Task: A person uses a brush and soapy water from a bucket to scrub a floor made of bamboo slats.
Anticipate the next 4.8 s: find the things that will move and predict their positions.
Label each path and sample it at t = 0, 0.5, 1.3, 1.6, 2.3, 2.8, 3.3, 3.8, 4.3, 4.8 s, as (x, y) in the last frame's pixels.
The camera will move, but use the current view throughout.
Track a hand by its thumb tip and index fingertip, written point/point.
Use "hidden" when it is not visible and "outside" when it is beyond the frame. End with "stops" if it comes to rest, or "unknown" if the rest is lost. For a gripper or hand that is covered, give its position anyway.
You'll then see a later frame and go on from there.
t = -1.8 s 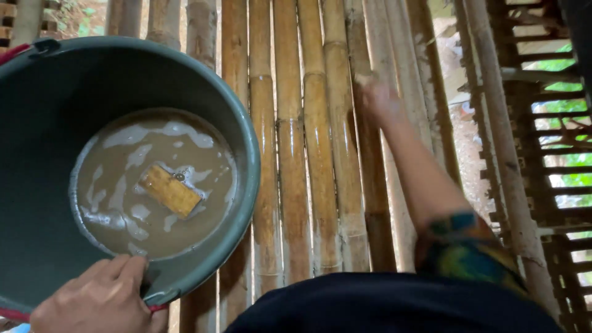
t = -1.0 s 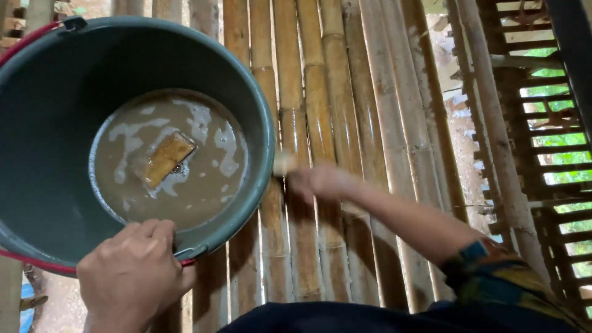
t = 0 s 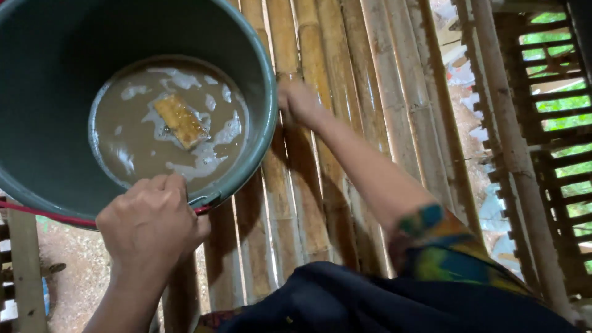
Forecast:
wooden-handled paintbrush: (282, 85) (306, 106) (319, 69) (339, 163) (347, 86) (348, 28) (352, 82) (360, 69) (379, 45) (332, 138)
left hand: (189, 212)/(171, 210) (194, 211)/(175, 204) (196, 213)/(175, 207) (198, 206)/(183, 193) (183, 226)/(165, 217) (169, 242)/(153, 226) (169, 237)/(161, 225) (201, 242)/(178, 241) (198, 284)/(178, 286) (202, 281)/(183, 281)
right hand: (286, 110)/(274, 110) (324, 115)/(321, 114) (326, 77)/(321, 79) (356, 169)/(352, 175) (360, 90)/(351, 96) (348, 20)/(359, 19) (360, 82)/(354, 91) (369, 75)/(363, 74) (383, 54)/(378, 56) (338, 131)/(335, 134)

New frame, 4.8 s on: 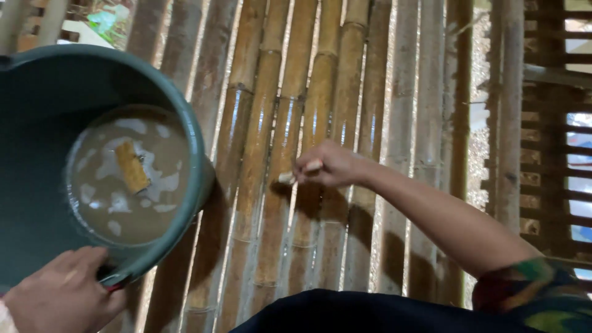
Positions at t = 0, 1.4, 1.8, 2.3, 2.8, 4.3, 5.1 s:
wooden-handled paintbrush: (293, 176) (272, 113) (248, 186) (143, 135) (90, 128) (293, 110) (275, 94)
left hand: (118, 278)/(102, 273) (107, 208)/(95, 207) (102, 212)/(97, 200) (110, 208)/(101, 196) (95, 211)/(90, 198) (100, 213)/(97, 205) (92, 211)/(88, 207)
right hand: (301, 170)/(298, 173) (274, 124)/(274, 119) (250, 199)/(248, 194) (143, 130)/(143, 121) (97, 126)/(98, 123) (307, 127)/(298, 130) (283, 113)/(274, 110)

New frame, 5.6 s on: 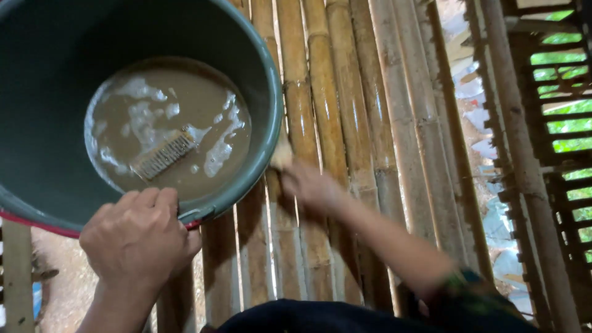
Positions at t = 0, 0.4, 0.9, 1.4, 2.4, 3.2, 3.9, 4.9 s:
wooden-handled paintbrush: (282, 157) (306, 145) (316, 89) (362, 190) (354, 68) (363, 52) (340, 57) (278, 169)
left hand: (171, 227)/(163, 224) (173, 228)/(164, 224) (170, 228)/(161, 222) (167, 229)/(160, 222) (168, 239)/(157, 231) (170, 236)/(156, 233) (168, 235)/(159, 227) (169, 222)/(168, 216)
right hand: (291, 192)/(287, 178) (311, 160)/(311, 165) (316, 115)/(316, 115) (380, 186)/(375, 195) (363, 77)/(357, 76) (369, 68)/(369, 62) (349, 69)/(350, 73) (290, 198)/(292, 202)

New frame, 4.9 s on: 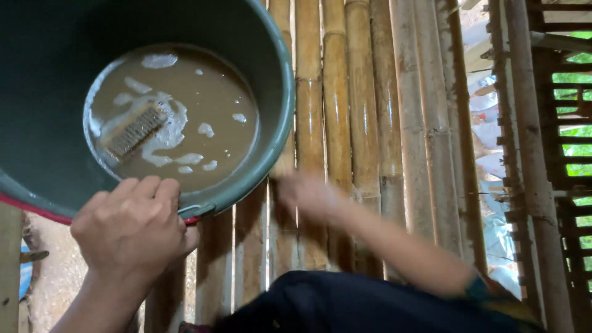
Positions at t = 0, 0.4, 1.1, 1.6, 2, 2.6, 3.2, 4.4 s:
wooden-handled paintbrush: (281, 168) (305, 123) (365, 112) (412, 146) (182, 111) (350, 77) (333, 152) (389, 166)
left hand: (164, 218)/(163, 211) (161, 221)/(155, 216) (160, 222)/(151, 219) (170, 214)/(161, 206) (175, 219)/(163, 203) (169, 218)/(159, 211) (172, 215)/(161, 213) (165, 228)/(150, 224)
right hand: (291, 199)/(293, 203) (308, 155)/(307, 152) (362, 133)/(359, 134) (413, 167)/(411, 164) (190, 81)/(199, 98) (353, 77)/(355, 68) (348, 148)/(335, 153) (408, 158)/(405, 172)

